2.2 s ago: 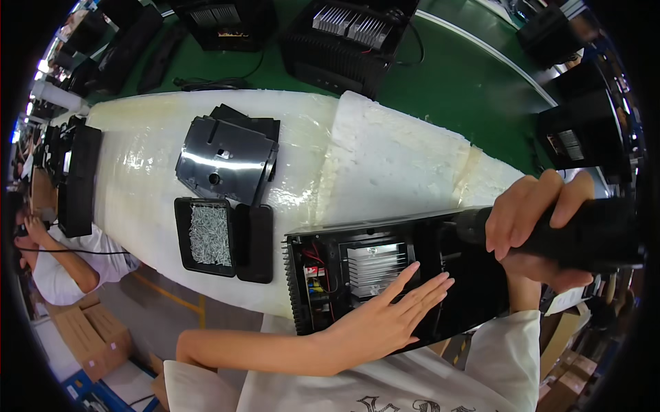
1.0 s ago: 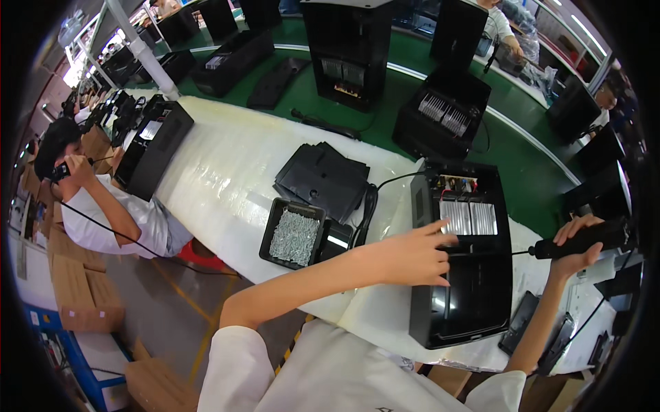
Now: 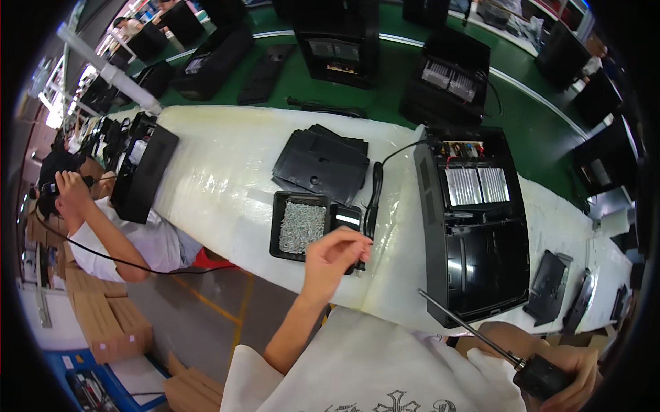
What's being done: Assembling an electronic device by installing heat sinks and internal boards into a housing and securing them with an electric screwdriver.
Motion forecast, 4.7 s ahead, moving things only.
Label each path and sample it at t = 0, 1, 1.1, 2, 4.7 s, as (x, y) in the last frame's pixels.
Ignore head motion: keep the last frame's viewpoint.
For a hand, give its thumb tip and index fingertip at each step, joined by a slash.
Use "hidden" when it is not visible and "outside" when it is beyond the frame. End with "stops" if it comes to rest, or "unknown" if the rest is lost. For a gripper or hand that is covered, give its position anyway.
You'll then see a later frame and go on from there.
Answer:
black electric screwdriver: (543, 378) (545, 394) (555, 392) (512, 349) hidden
left hand: (362, 240)/(362, 239) (438, 292)/(450, 272) (440, 295)/(446, 254) (446, 324)/(444, 311) (448, 296)/(454, 294)

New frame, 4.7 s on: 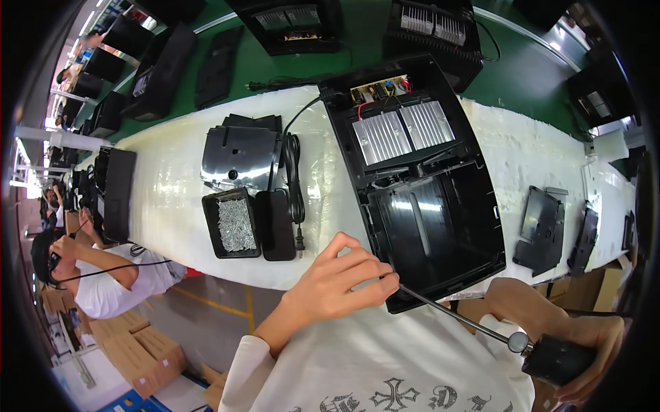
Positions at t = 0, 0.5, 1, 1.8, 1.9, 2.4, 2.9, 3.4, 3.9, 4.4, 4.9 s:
black device housing with heat sinks: (418, 180) (423, 178) (434, 175) (430, 172) (429, 172) (423, 166) (424, 169) (431, 171) (448, 179) hidden hidden
black device housing with heat sinks: (433, 36) (433, 36) (433, 36) (433, 36) (433, 36) (433, 36) (433, 36) (433, 36) (433, 36) (498, 37) (551, 134)
black electric screwdriver: hidden hidden hidden (571, 336) (569, 331) (570, 321) (561, 315) (587, 305) (557, 170) (540, 174) (540, 174)
left hand: (387, 278)/(389, 278) (412, 287)/(413, 285) (455, 304)/(470, 263) (452, 294)/(465, 262) (453, 293)/(466, 261) (450, 293)/(465, 260) (457, 291)/(467, 259) (457, 278)/(460, 257) (475, 283)/(479, 247) outside unknown

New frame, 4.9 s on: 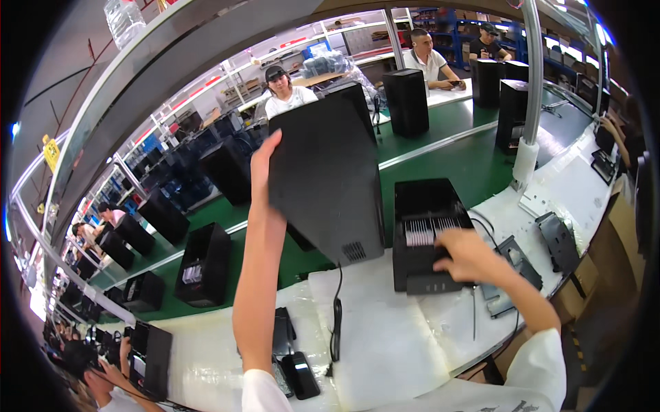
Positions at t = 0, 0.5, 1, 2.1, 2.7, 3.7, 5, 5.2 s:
black device housing with heat sinks: (328, 180) (394, 171) (399, 160) (418, 154) stops
black device housing with heat sinks: (431, 235) (441, 308) (430, 309) (399, 324) (376, 326) (377, 331) (369, 319) (369, 319)
flat black plastic cover plate: (259, 263) (259, 263) (259, 263) (259, 263) (259, 263) (228, 339) (435, 285) (420, 273)
left hand: (274, 133)/(293, 130) (349, 117)/(362, 117) (373, 133)/(375, 129) (384, 336)/(377, 312) (278, 270)/(266, 262) (222, 329)/(215, 329) (385, 298)/(385, 291) (466, 303)/(481, 287)
right hand: (437, 267)/(439, 249) (459, 386)/(458, 371) (433, 392)/(436, 385) (472, 315)/(465, 285) (428, 320)/(423, 294) (433, 305)/(422, 289) (454, 295)/(462, 269) (457, 311)/(457, 286)

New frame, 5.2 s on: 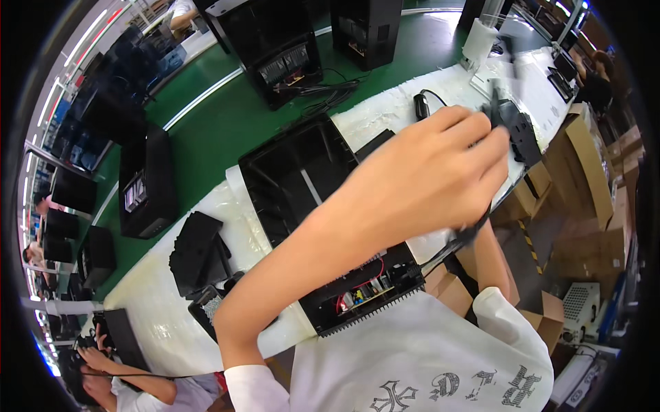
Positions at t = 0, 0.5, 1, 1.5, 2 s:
black device housing with heat sinks: (322, 211) (322, 211) (316, 213) (316, 222) (304, 225)
flat black plastic cover plate: (376, 144) (453, 190) (569, 101) hidden hidden
narrow black plastic divider panel: (521, 134) (521, 134) (521, 134) (322, 190) (335, 215)
left hand: (462, 179)/(485, 157) (271, 236)/(272, 212) (294, 255)/(263, 219) (293, 259)/(266, 221) (295, 260)/(265, 215)
right hand: (430, 194)/(426, 162) (454, 182)/(444, 157) (587, 131)/(573, 91) (359, 177)/(345, 163) (364, 198)/(338, 192)

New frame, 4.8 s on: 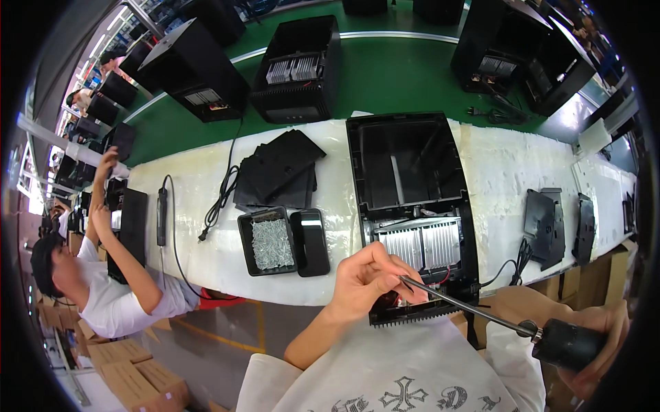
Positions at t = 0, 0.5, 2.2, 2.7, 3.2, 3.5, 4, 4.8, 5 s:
black electric screwdriver: hidden hidden (555, 350) (531, 359) (491, 370) (429, 348) (413, 345) (410, 373) (415, 366)
left hand: (391, 273)/(394, 271) (414, 284)/(418, 243) (345, 274)/(342, 272) (361, 278)/(375, 288) (275, 244)/(272, 234) (270, 249)/(267, 246) (273, 248)/(268, 245) (362, 275)/(379, 283) (366, 273)/(377, 281)

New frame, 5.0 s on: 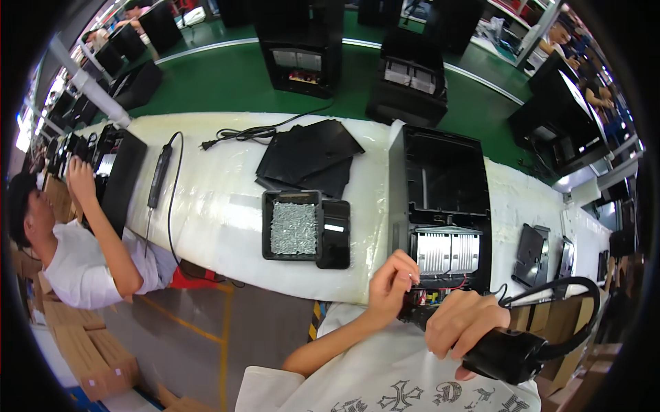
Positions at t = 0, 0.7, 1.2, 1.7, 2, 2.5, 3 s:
black device housing with heat sinks: (441, 216) (441, 216) (441, 216) (441, 217) (439, 216) (441, 217) (442, 231)
black electric screwdriver: (480, 343) (551, 357) (578, 305) (573, 197) (563, 187) (557, 192) (562, 194)
left hand: (406, 268)/(411, 277) (437, 277)/(437, 281) (462, 240)/(467, 212) (438, 218)/(434, 213) (438, 219)/(433, 214) (439, 221)/(434, 215) (436, 225)/(442, 196)
right hand: (453, 378)/(459, 351) (576, 389)/(583, 371) (603, 340)/(607, 325) (591, 214)/(598, 189) (546, 212)/(567, 178) (543, 221)/(559, 186) (552, 216)/(550, 189)

